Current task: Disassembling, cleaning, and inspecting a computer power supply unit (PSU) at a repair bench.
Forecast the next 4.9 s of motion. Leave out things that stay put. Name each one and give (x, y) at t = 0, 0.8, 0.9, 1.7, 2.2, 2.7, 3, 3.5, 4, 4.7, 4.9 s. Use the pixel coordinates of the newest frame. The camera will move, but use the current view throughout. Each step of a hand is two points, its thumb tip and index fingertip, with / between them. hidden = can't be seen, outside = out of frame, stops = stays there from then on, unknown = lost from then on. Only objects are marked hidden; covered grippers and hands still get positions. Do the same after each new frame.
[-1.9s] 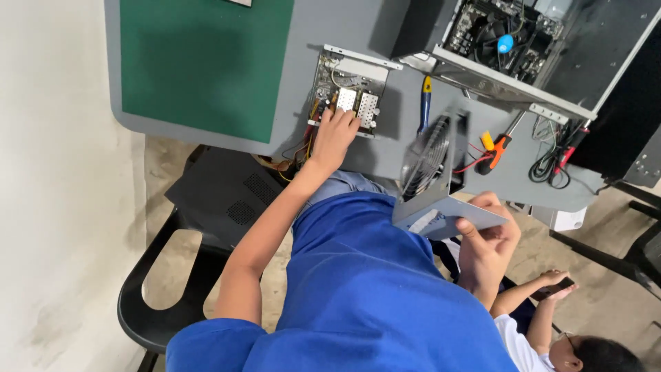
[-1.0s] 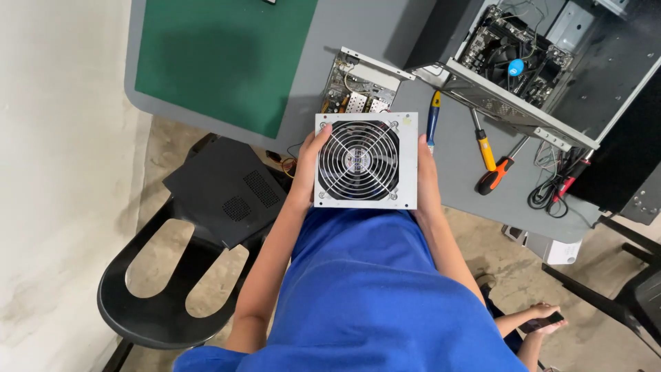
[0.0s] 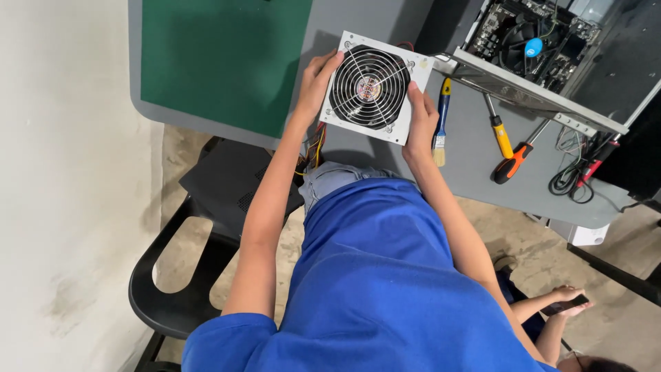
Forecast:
grey PSU cover with fan grille: (374, 89) (370, 96) (370, 96) (365, 99) (365, 99) (366, 97) (365, 99) stops
left hand: (340, 56)/(343, 51) (346, 70)/(337, 51) (347, 70)/(337, 49) (343, 70)/(338, 50) (341, 69)/(336, 51) (341, 68)/(337, 51) (342, 70)/(337, 52) (342, 76)/(340, 54) (344, 84)/(339, 52) stops
right hand: (411, 87)/(403, 84) (407, 94)/(412, 93) (403, 92)/(407, 83) (403, 57)/(414, 84) (403, 77)/(410, 86) (402, 85)/(403, 75) (397, 90)/(407, 82) (399, 98)/(407, 94) (403, 107)/(409, 97) (398, 112)/(411, 105) (398, 109)/(409, 90)

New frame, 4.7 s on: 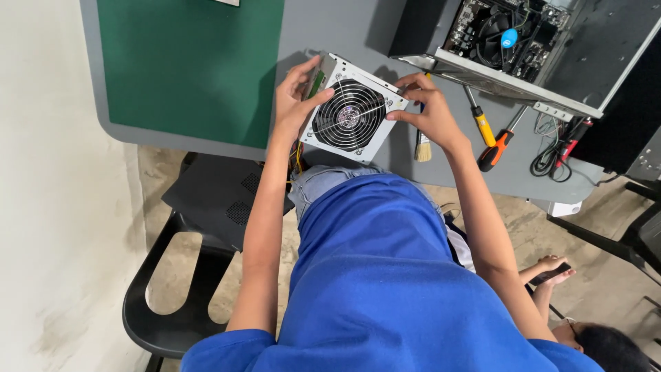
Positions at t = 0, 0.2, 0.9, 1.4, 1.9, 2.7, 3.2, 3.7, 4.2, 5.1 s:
left hand: (333, 92)/(318, 58) (331, 90)/(320, 59) (336, 90)/(318, 56) (335, 87)/(316, 56) (329, 82)/(314, 60) (331, 78)/(319, 63) (331, 85)/(321, 66) (342, 94)/(322, 65) (332, 93)/(321, 80) (335, 86)/(326, 72)
right hand: (386, 118)/(398, 108) (386, 115)/(395, 94) (384, 113)/(387, 91) (383, 110)/(388, 106) (395, 92)/(391, 100) (393, 93)/(405, 88) (386, 104)/(395, 88) (375, 117)/(388, 104) (363, 123)/(375, 114) (376, 132)/(383, 114)

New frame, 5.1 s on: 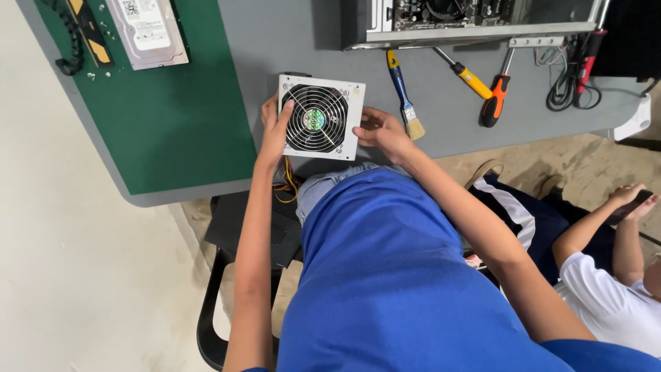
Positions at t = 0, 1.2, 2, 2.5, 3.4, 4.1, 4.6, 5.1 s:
grey PSU cover with fan grille: (320, 118) (323, 115) (326, 113) (325, 111) (301, 107) (410, 80) (361, 156) (375, 107)
left hand: (292, 102)/(283, 90) (299, 98)/(284, 81) (317, 149)/(280, 91) (292, 112)/(275, 91) (299, 162)/(273, 155) (313, 203)/(278, 162) (299, 143)/(289, 126) (211, 168)/(285, 159)
right hand: (349, 129)/(354, 108) (348, 120)/(358, 94) (353, 132)/(359, 97) (353, 128)/(354, 96) (426, 146)/(395, 78) (439, 77)/(401, 75) (385, 173)/(376, 179) (428, 99)/(410, 102)

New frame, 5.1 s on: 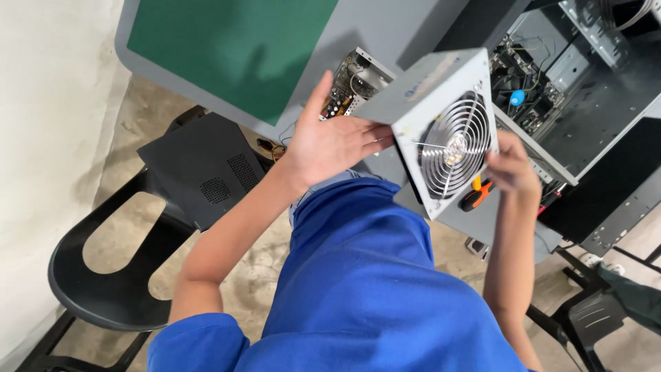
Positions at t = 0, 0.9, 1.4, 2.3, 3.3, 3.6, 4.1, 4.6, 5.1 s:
grey PSU cover with fan grille: (439, 134) (382, 98) (378, 96) (374, 108) stops
left hand: (330, 74)/(399, 115) (349, 96)/(347, 68) (339, 83)/(346, 70) (344, 93)/(343, 83) (342, 84)/(336, 76) (342, 85)/(340, 73) (344, 84)/(341, 72) (359, 63)/(353, 50) (364, 58)/(372, 51)
right hand: (484, 154)/(468, 148) (421, 89)/(408, 65) (414, 110)/(417, 87) (403, 125)/(403, 110) (399, 126)/(392, 117) (392, 133)/(391, 115) (391, 132)/(389, 120) (411, 101)/(405, 97) (413, 98)/(411, 87)

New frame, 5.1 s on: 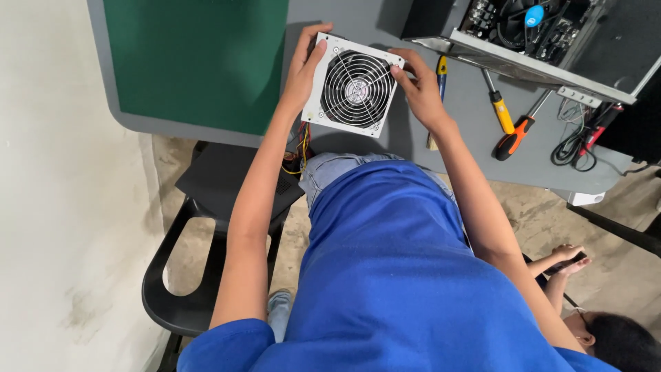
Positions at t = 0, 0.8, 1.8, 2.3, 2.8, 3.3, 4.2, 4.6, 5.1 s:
grey PSU cover with fan grille: (353, 87) (354, 93) (357, 95) (365, 93) stops
left hand: (324, 44)/(332, 31) (318, 46)/(331, 40) (321, 68)/(325, 57) (313, 70)/(329, 60) (319, 70)/(318, 67) (340, 52)/(333, 53) outside outside (164, 8)/(168, 15)
right hand: (393, 67)/(389, 53) (391, 76)/(405, 49) (388, 72)/(387, 51) (395, 68)/(396, 38) (402, 72)/(405, 44) (381, 91)/(403, 56) (353, 91)/(358, 55) (358, 90)/(363, 54) (359, 93)/(365, 57)

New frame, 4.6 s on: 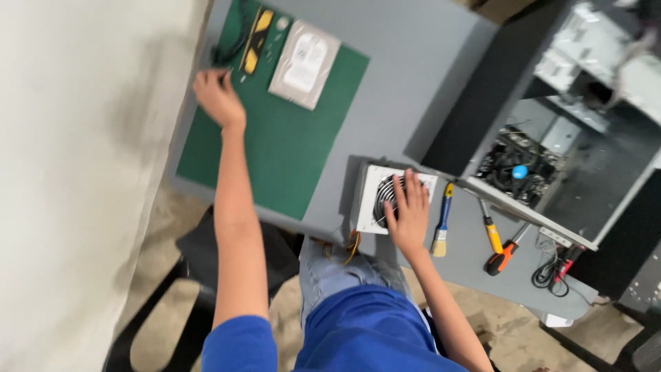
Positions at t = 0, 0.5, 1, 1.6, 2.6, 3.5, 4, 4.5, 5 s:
small silver screw: hidden hidden (402, 211) hidden (422, 188) (399, 187) (384, 187) (371, 182) (361, 181)
left hand: (227, 72)/(225, 74) (248, 114)/(249, 119) (405, 217)/(400, 219) (417, 203)/(415, 199) (414, 183)/(409, 187) (403, 185)/(404, 186) (384, 185)/(386, 175) (361, 186)/(367, 175) (362, 185)/(363, 175)
right hand: (385, 201)/(394, 176) (386, 203)/(396, 179) (398, 212)/(400, 205) (435, 211)/(451, 208) (434, 188)/(433, 182) (444, 191)/(435, 179) (388, 195)/(385, 193) (376, 179)/(373, 182) (368, 179)/(365, 182)

